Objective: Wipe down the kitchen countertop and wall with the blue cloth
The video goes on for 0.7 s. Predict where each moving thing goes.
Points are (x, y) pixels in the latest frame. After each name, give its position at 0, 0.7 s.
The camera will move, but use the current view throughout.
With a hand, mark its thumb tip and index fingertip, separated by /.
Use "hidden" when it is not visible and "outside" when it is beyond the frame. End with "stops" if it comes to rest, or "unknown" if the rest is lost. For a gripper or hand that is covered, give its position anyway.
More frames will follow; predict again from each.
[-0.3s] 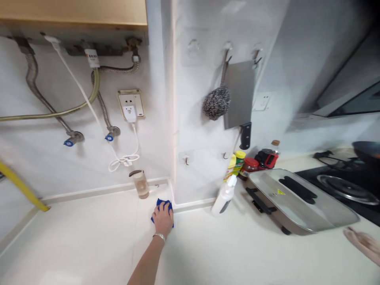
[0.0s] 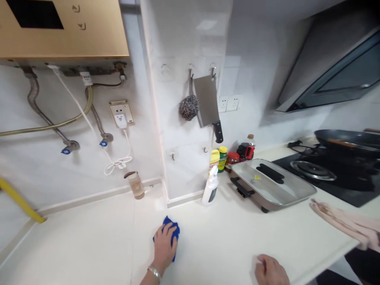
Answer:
blue cloth: (168, 234) (162, 262)
left hand: (171, 238)/(176, 228) (174, 268)/(175, 250)

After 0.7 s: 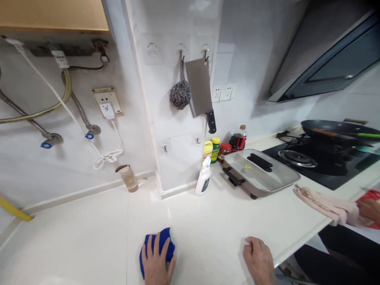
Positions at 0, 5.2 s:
blue cloth: (156, 250) (150, 223)
left hand: (168, 255)/(169, 239) (157, 222)/(155, 213)

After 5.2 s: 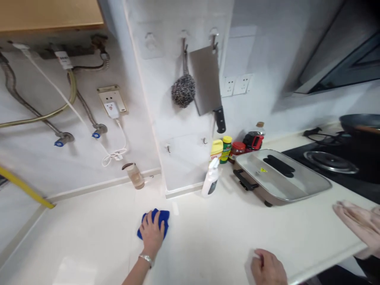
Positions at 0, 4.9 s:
blue cloth: (154, 223) (22, 278)
right hand: (258, 259)/(256, 255) outside/(17, 275)

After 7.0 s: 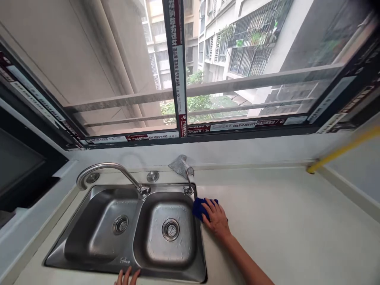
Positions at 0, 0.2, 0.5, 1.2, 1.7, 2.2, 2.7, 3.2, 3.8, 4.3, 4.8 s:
blue cloth: (204, 209) (211, 244) outside (206, 282) outside (241, 229) (237, 282) hidden outside hidden hidden
right hand: (206, 214)/(203, 204) (214, 253)/(208, 237) outside outside/(203, 270) outside (235, 230)/(243, 220) outside/(239, 273) unknown

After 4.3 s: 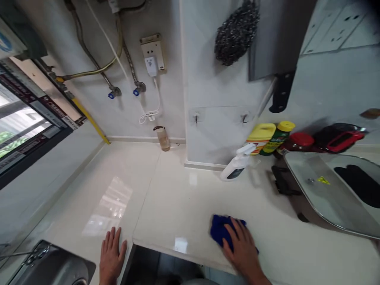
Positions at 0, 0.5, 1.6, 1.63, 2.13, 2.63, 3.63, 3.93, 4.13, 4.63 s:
blue cloth: (229, 232) (257, 216) (210, 226) (217, 229) (229, 210) (255, 228) (350, 256) (352, 261) (361, 261) (295, 223)
left hand: (123, 243)/(119, 229) (124, 242)/(119, 228) (167, 186)/(167, 176) stops
right hand: (226, 239)/(226, 225) (247, 213)/(257, 206) (208, 231)/(213, 219) (214, 234)/(220, 223) (222, 209)/(232, 204) (249, 232)/(256, 220) (349, 260)/(357, 247) (355, 261)/(360, 258) (367, 266)/(364, 262) (339, 240)/(333, 244)

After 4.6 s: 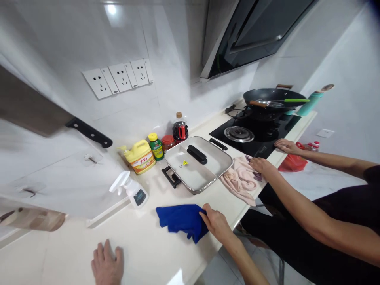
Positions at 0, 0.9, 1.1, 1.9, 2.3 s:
blue cloth: (184, 220) (205, 208) (201, 206) (214, 207) (189, 223)
right hand: (202, 213)/(204, 214) (207, 208)/(215, 199) (207, 208)/(210, 206) (205, 206)/(212, 195) (183, 228)/(182, 213)

